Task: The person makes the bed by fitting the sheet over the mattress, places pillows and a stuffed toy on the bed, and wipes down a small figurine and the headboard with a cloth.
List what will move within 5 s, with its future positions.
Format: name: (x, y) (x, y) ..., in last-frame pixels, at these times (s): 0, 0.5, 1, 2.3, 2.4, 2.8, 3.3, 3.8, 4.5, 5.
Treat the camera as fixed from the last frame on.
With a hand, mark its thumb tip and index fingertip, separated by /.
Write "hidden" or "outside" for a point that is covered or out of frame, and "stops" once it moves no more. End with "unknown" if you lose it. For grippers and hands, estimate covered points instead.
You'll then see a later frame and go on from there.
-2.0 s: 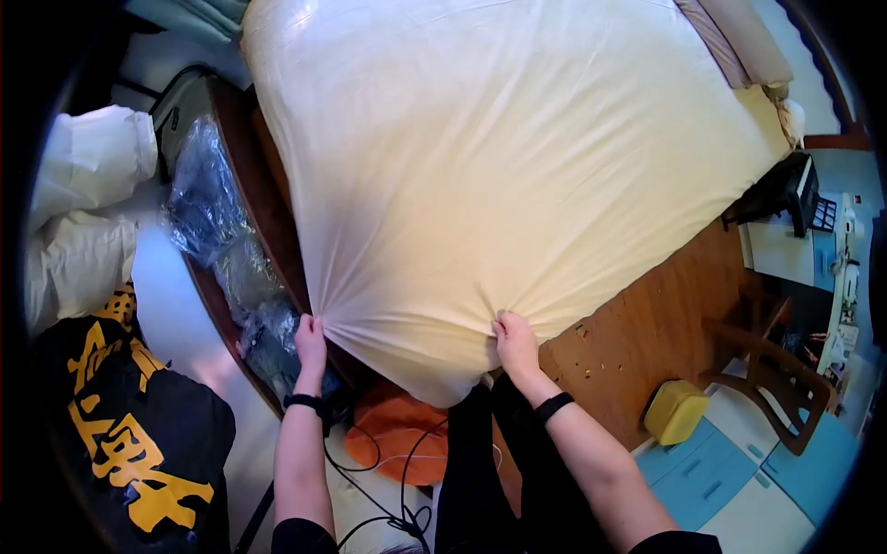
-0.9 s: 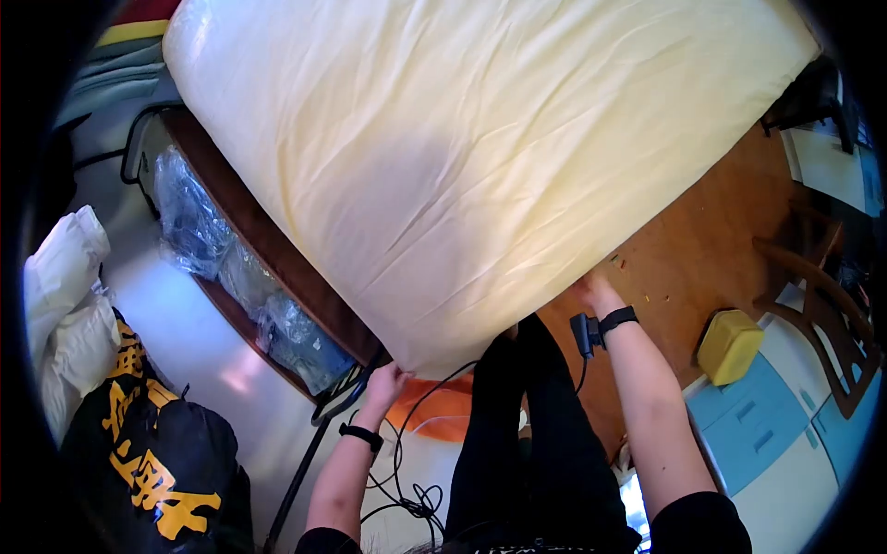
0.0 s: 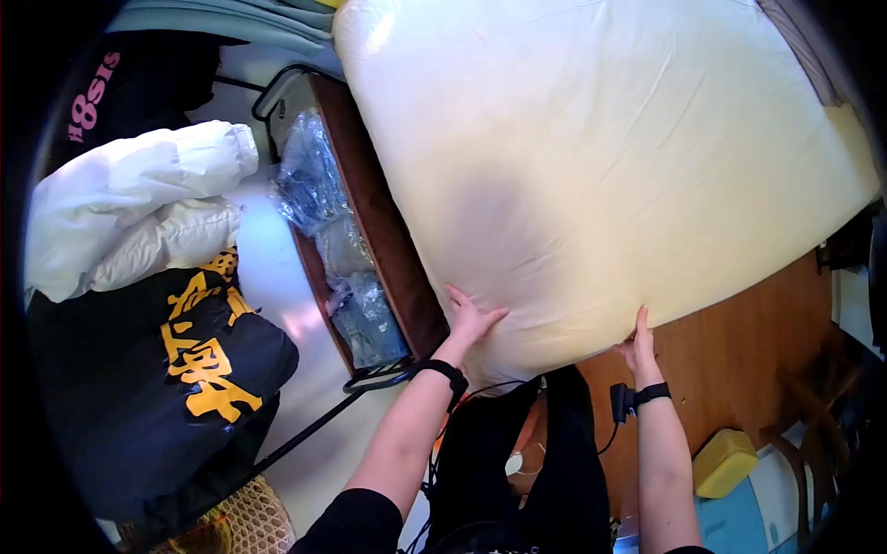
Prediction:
pale yellow bed sheet: (582, 138) (612, 127) (600, 87) (555, 57) (537, 38) outside (494, 13) (489, 20) outside outside
left hand: (503, 309)/(443, 283) (475, 285)/(465, 288) (660, 180)/(669, 145) (511, 62)/(514, 36) (433, 39)/(430, 20) (369, 18)/(365, 5) (324, 59)/(326, 56) (344, 43)/(345, 45) outside outside
right hand: (642, 303)/(631, 306) (642, 320)/(636, 332) (632, 282)/(654, 257) (608, 286)/(633, 277) (599, 274)/(626, 273) (438, 115)/(453, 91) (464, 113)/(478, 93) (466, 113)/(480, 93) (474, 122)/(488, 100) (463, 114)/(478, 92)

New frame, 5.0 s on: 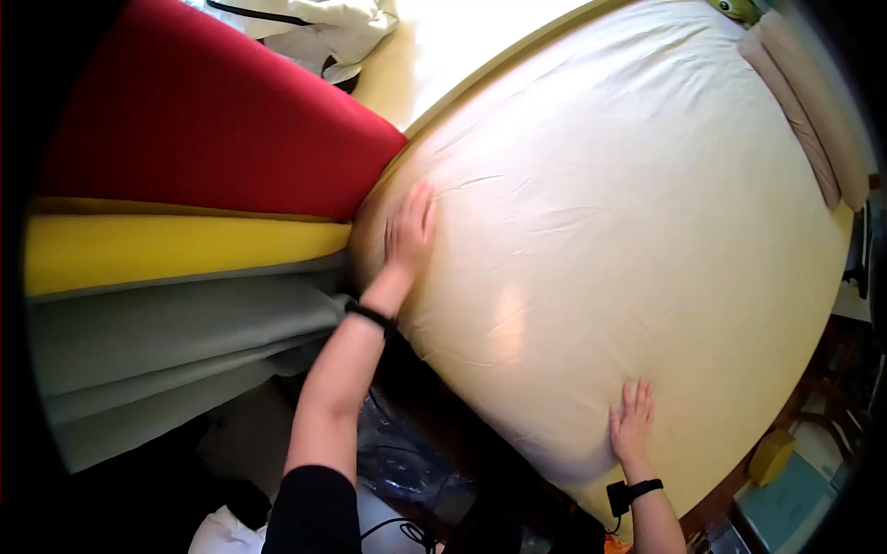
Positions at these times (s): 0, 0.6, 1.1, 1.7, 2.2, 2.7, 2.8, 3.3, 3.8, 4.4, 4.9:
pale yellow bed sheet: (624, 222) (677, 246) (683, 307) (748, 414) (732, 412) (754, 418) (754, 382) (763, 372) (763, 311) (755, 339) (773, 357)
left hand: (432, 203)/(429, 186) (347, 254)/(330, 247) (420, 282)/(393, 258) (611, 484)/(646, 457) (619, 486)/(647, 453) (653, 496)/(681, 468) (659, 519)/(680, 498) (651, 524)/(665, 507) (639, 519)/(647, 498) (660, 513)/(652, 497) (688, 510)/(689, 495)
right hand: (612, 408)/(626, 381) (612, 410)/(628, 383) (651, 515)/(670, 510) (669, 516)/(685, 509) (633, 529)/(622, 525) (656, 534)/(654, 530) (657, 519)/(649, 510) (674, 534)/(663, 526) (681, 510)/(668, 514) (747, 489)/(741, 487) (749, 474)/(757, 458)

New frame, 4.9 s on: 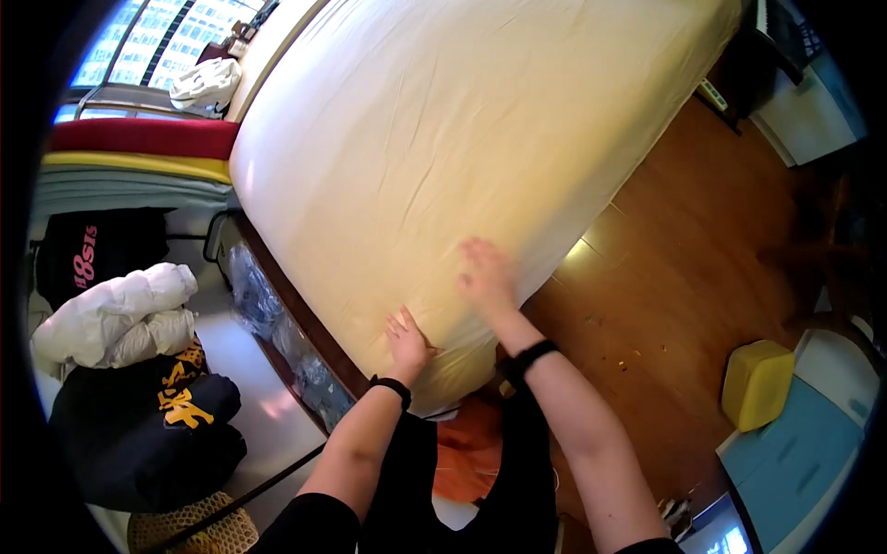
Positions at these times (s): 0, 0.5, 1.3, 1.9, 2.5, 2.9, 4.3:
pale yellow bed sheet: (457, 125) (442, 162) (389, 177) (389, 177) (386, 97) (463, 56) outside
left hand: (437, 349)/(399, 304) (427, 347)/(402, 303) (436, 340)/(401, 297) (411, 307)/(400, 302) (366, 339)/(342, 328) (411, 301)/(371, 285) (627, 24)/(617, 24)
right hand: (459, 272)/(461, 244) (530, 190)/(543, 162) (473, 212)/(473, 180) unknown

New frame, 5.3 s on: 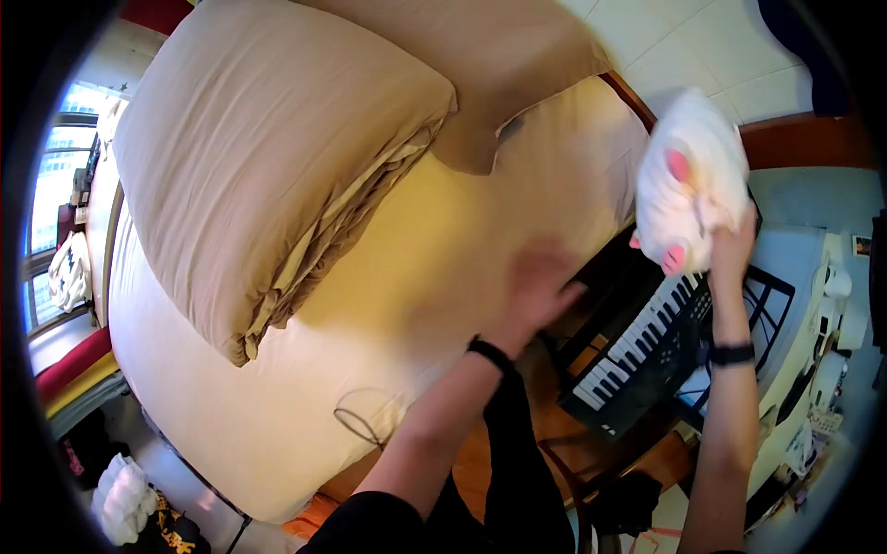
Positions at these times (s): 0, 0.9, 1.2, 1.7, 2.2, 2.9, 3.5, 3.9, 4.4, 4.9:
pale yellow bed sheet: (312, 346) (503, 243) (531, 228) (532, 229) (478, 239) (359, 320) (335, 372) (213, 382) stops
pink plush pig: (690, 183) hidden hidden hidden (694, 257) (602, 124) stops
left hand: (572, 285)/(571, 256) (639, 171)/(630, 162) (656, 189)/(656, 174) (669, 195)/(667, 193) (642, 189)/(645, 176) (538, 292)/(527, 272) (547, 314)/(548, 299) (455, 369)/(451, 341) (322, 415)/(325, 412) (211, 543)/(223, 522)

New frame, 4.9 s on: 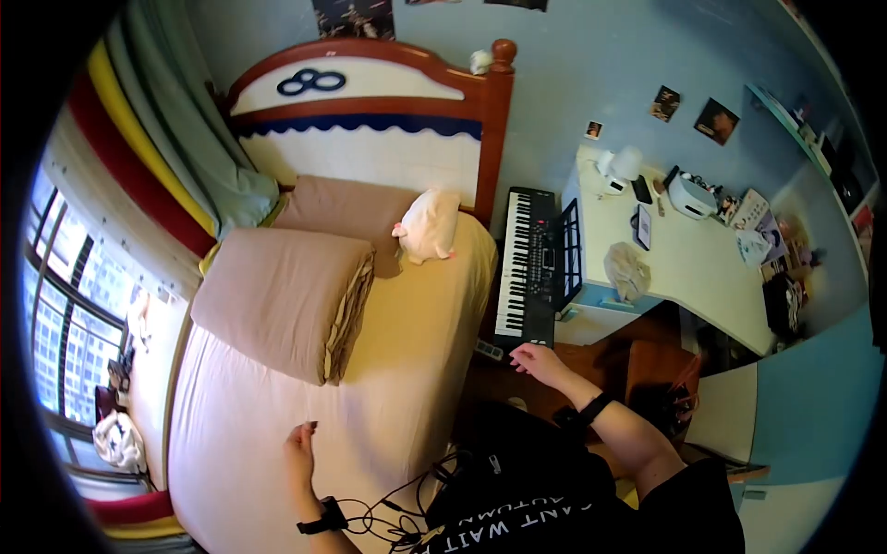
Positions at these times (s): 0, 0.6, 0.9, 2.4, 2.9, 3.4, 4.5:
grey cleaning cloth: (626, 270) (626, 270) (623, 268) (542, 205) (569, 216) (559, 128) (571, 132)
small white figurine: (480, 62) (480, 62) (480, 62) (480, 62) (465, 44) (518, 88) (560, 133)
left hand: (304, 421)/(313, 424) (447, 338)/(441, 339) (466, 344)/(458, 348) (458, 91)/(450, 67) (470, 44)/(464, 35) (524, 99)/(507, 72) (554, 146)/(562, 115)
right hand: (512, 350)/(509, 353) (620, 287)/(625, 271) (610, 275)/(618, 252) (553, 191)/(545, 191) (583, 201)/(575, 199) (574, 122)/(569, 116) (576, 128)/(566, 122)

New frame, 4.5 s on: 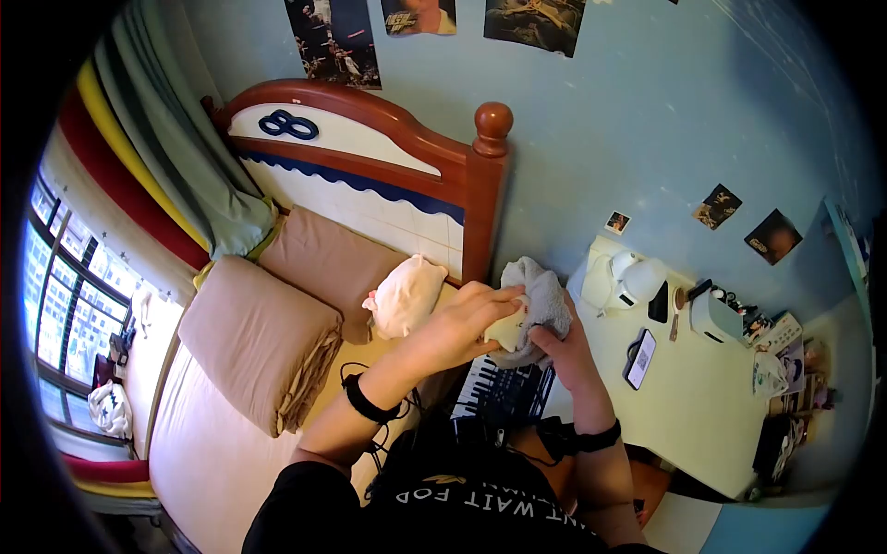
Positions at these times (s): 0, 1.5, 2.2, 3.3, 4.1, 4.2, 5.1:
grey cleaning cloth: (535, 307) (549, 308) (541, 356) (562, 316) (648, 409) (650, 417) (524, 218)
small white figurine: (507, 320) (515, 278) (529, 306) (535, 312) (598, 348) (608, 350) hidden
left hand: (495, 336)/(513, 301) (530, 307)/(517, 249) (523, 332)/(541, 277) (544, 336)/(530, 294) (592, 357)/(604, 336) (599, 359)/(611, 337) (486, 309)/(487, 296)
right hand: (533, 320)/(536, 285) (586, 285)/(562, 263) (565, 283)/(526, 281) (569, 306)/(562, 290) (662, 406)/(662, 393) (666, 415)/(666, 403) (545, 192)/(540, 190)

